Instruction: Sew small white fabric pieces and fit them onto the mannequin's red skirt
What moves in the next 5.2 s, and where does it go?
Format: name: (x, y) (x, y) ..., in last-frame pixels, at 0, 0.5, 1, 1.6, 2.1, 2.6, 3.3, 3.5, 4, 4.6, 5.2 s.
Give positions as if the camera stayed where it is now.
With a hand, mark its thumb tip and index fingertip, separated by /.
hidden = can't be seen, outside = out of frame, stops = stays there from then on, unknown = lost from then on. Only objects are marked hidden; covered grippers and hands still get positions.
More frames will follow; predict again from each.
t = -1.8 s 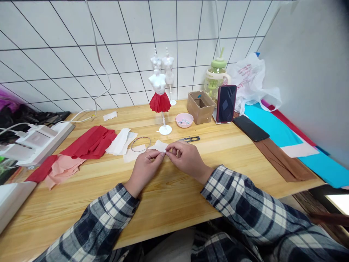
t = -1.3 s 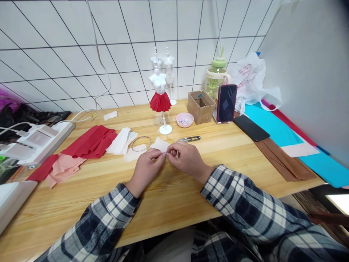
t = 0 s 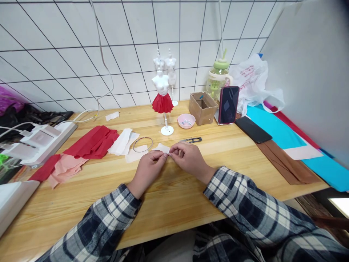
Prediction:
small white fabric piece: (162, 148) (162, 146) (161, 145) (166, 157) (166, 164) (170, 163) (165, 165) (167, 166) (169, 165) stops
left hand: (167, 154)/(169, 162) (168, 157)/(171, 161) (167, 156)/(170, 157) (158, 156)/(159, 140) (168, 158)/(167, 155) (169, 158)/(169, 163) (167, 156)/(167, 160) (169, 156)/(169, 159) (170, 157)/(172, 159) (171, 158)/(174, 161) (170, 156)/(173, 158)
right hand: (171, 154)/(171, 154) (172, 156)/(172, 156) (173, 145)/(170, 149) (173, 156)/(169, 157) (174, 159)/(167, 151) (175, 154)/(169, 144) (170, 155)/(171, 155) (169, 155)/(168, 155) (172, 154)/(170, 154) (172, 156)/(173, 158) (173, 152)/(171, 153)

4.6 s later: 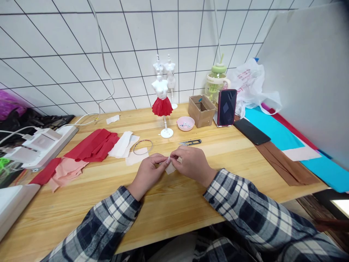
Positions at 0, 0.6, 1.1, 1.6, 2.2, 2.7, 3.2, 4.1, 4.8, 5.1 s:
left hand: (171, 160)/(174, 163) (170, 158)/(172, 160) (167, 157)/(167, 160) (164, 156)/(165, 159) (168, 158)/(168, 161) (169, 158)/(169, 161) (166, 157)/(167, 160) (167, 157)/(170, 159) stops
right hand: (172, 158)/(173, 160) (172, 155)/(171, 156) (169, 157)/(167, 157) (168, 158)/(164, 158) (170, 158)/(169, 158) (170, 157)/(168, 157) (169, 158)/(166, 158) (169, 158)/(168, 156) stops

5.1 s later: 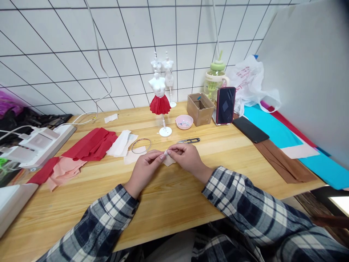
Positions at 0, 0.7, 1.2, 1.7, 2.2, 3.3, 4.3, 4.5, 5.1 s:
small white fabric piece: (168, 159) (167, 162) (164, 157) (165, 162) (170, 159) (167, 167) stops
left hand: (167, 156)/(170, 157) (166, 155)/(167, 158) (159, 158)/(163, 158) (162, 158)/(164, 146) (163, 159)/(167, 149) (166, 158)/(171, 158) (170, 159)/(170, 160) (167, 157)/(168, 160) (167, 157)/(169, 157)
right hand: (168, 153)/(167, 153) (166, 154)/(165, 155) (163, 161)/(159, 160) (167, 151)/(169, 135) (171, 151)/(169, 144) (167, 157)/(167, 156) stops

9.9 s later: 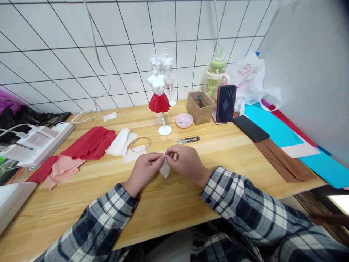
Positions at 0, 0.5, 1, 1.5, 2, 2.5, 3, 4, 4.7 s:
small white fabric piece: (165, 167) (166, 165) (160, 161) (159, 162) (160, 164) (161, 166) (164, 161) (166, 158) (165, 155)
thin white tape backing strip: hidden (167, 153) (175, 141) (197, 98) hidden hidden hidden hidden hidden
left hand: (166, 158)/(170, 159) (166, 157)/(170, 158) (158, 155)/(161, 154) (159, 156)/(163, 153) (161, 158)/(165, 156) (162, 160)/(166, 157) (159, 156)/(164, 149) (161, 153)/(161, 152) (157, 151)/(159, 149)
right hand: (167, 157)/(167, 157) (170, 154)/(170, 154) (180, 142)/(180, 143) (202, 100)/(201, 100) (210, 99)/(206, 96) (163, 141)/(158, 139) (168, 154)/(166, 148) (169, 152)/(168, 149) (174, 148)/(170, 146)

